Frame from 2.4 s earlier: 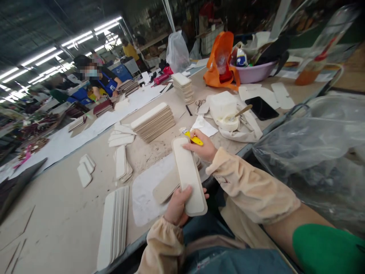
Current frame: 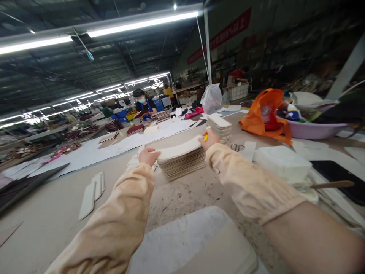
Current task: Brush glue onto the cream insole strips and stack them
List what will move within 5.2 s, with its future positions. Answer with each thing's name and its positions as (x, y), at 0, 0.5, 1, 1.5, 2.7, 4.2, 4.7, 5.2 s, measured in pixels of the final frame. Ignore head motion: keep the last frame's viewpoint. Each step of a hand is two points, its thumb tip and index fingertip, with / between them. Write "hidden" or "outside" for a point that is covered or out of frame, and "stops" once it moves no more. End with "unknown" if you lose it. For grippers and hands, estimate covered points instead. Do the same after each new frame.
yellow glue brush: (206, 136) (219, 142) (300, 261) hidden (352, 183) outside outside outside
glued two-layer insole strip: (180, 149) (178, 158) stops
left hand: (159, 151)/(155, 151) (157, 168)/(154, 166) outside/(187, 271) outside/(175, 270) outside outside/(162, 272) stops
right hand: (199, 139)/(203, 136) (210, 149)/(215, 146) (297, 262)/(289, 252) unknown

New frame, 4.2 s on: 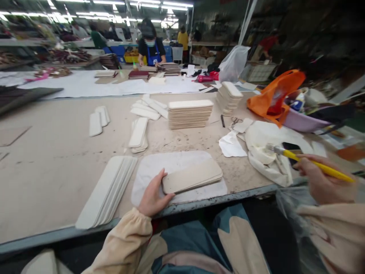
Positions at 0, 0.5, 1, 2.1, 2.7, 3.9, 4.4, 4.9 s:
yellow glue brush: (305, 161) (192, 176) (198, 174) (189, 184) (230, 173) (244, 170) (247, 171) (251, 171)
cream insole strip: (99, 191) (99, 191) (99, 191) (99, 191) (99, 191) (99, 191) (99, 191) (104, 184)
left hand: (171, 193)/(164, 170) (171, 195)/(162, 169) (171, 194)/(163, 169) (171, 195)/(164, 169) (172, 192)/(165, 170) (171, 193)/(165, 171) (174, 199)/(168, 174) (99, 191)/(92, 185)
right hand: (303, 157)/(300, 153) (193, 172)/(191, 175) (197, 169)/(197, 174) (189, 179)/(188, 183) (228, 168)/(227, 178) (243, 166)/(238, 168) unknown

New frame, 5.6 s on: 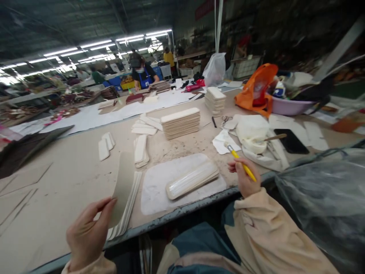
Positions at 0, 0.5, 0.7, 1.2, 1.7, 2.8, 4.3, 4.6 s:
yellow glue brush: (240, 161) (235, 170) (230, 163) (217, 160) (217, 162) (222, 156) (228, 133) (227, 133)
beige insole backing strip: (193, 179) (193, 179) (193, 179) (193, 179) (193, 179) (190, 176) (214, 166) (211, 167)
cream insole strip: (121, 189) (208, 198) (201, 187) (191, 178) (191, 179) (191, 177) (212, 167) (210, 168)
left hand: (115, 201)/(112, 198) (198, 205)/(199, 204) (183, 204)/(184, 200) (170, 186)/(166, 181) (171, 187)/(170, 184) (175, 181)/(173, 171) (208, 186)/(213, 188) (206, 185)/(209, 188)
right hand: (238, 165)/(235, 161) (222, 172)/(232, 173) (219, 167)/(228, 166) (209, 164)/(215, 163) (210, 165)/(213, 163) (211, 162)/(220, 159) (219, 135)/(227, 134) (219, 135)/(226, 134)

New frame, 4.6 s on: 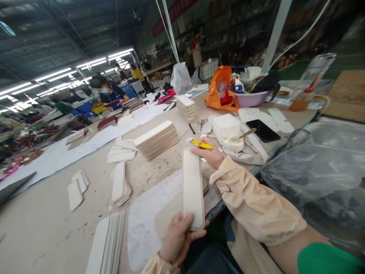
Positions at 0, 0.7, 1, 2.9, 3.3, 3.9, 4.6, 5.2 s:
yellow glue brush: (200, 145) (200, 143) (200, 143) (177, 119) (206, 174) (167, 213) (202, 177) (177, 214)
beige insole backing strip: (193, 189) (191, 190) (184, 187) (150, 134) hidden hidden hidden hidden
cream insole strip: (193, 189) (191, 191) (185, 187) (150, 133) stops
left hand: (194, 211)/(199, 211) (192, 214)/(196, 211) (183, 214)/(183, 206) (128, 152)/(127, 151) (168, 240)/(154, 214) (167, 235)/(150, 213) stops
right hand: (192, 149)/(201, 145) (192, 150)/(200, 144) (192, 150)/(200, 145) (172, 122)/(176, 121) (203, 173)/(202, 172) (165, 210)/(168, 216) (199, 175)/(202, 179) (174, 210)/(177, 214)

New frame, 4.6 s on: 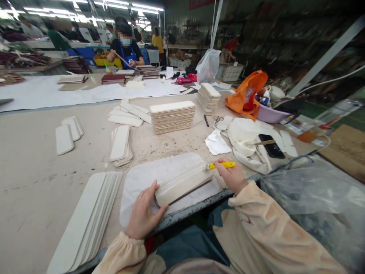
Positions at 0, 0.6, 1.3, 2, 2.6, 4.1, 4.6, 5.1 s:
yellow glue brush: (218, 165) (186, 190) (225, 171) (209, 192) (219, 179) hidden (225, 178) (235, 174)
cream insole strip: (77, 221) (77, 221) (77, 221) (77, 221) (77, 221) hidden hidden (91, 195)
right hand: (216, 162)/(215, 167) (184, 185)/(185, 191) (219, 171)/(216, 171) (206, 194)/(206, 196) (215, 178)/(214, 181) unknown

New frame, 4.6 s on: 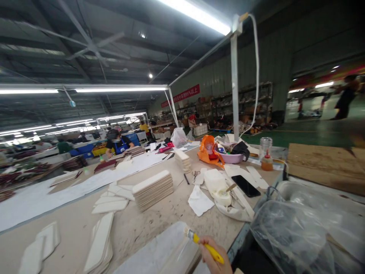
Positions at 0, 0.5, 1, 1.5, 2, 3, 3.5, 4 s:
yellow glue brush: (204, 244) (210, 235) (204, 246) (197, 247) (207, 240) (196, 229) (200, 226) (198, 224)
right hand: (203, 243)/(200, 247) (207, 243)/(204, 237) (201, 253)/(199, 246) (197, 262)/(198, 254) (197, 249)/(206, 246) (189, 234)/(193, 233) (194, 236)/(195, 231) (192, 235)/(194, 229)

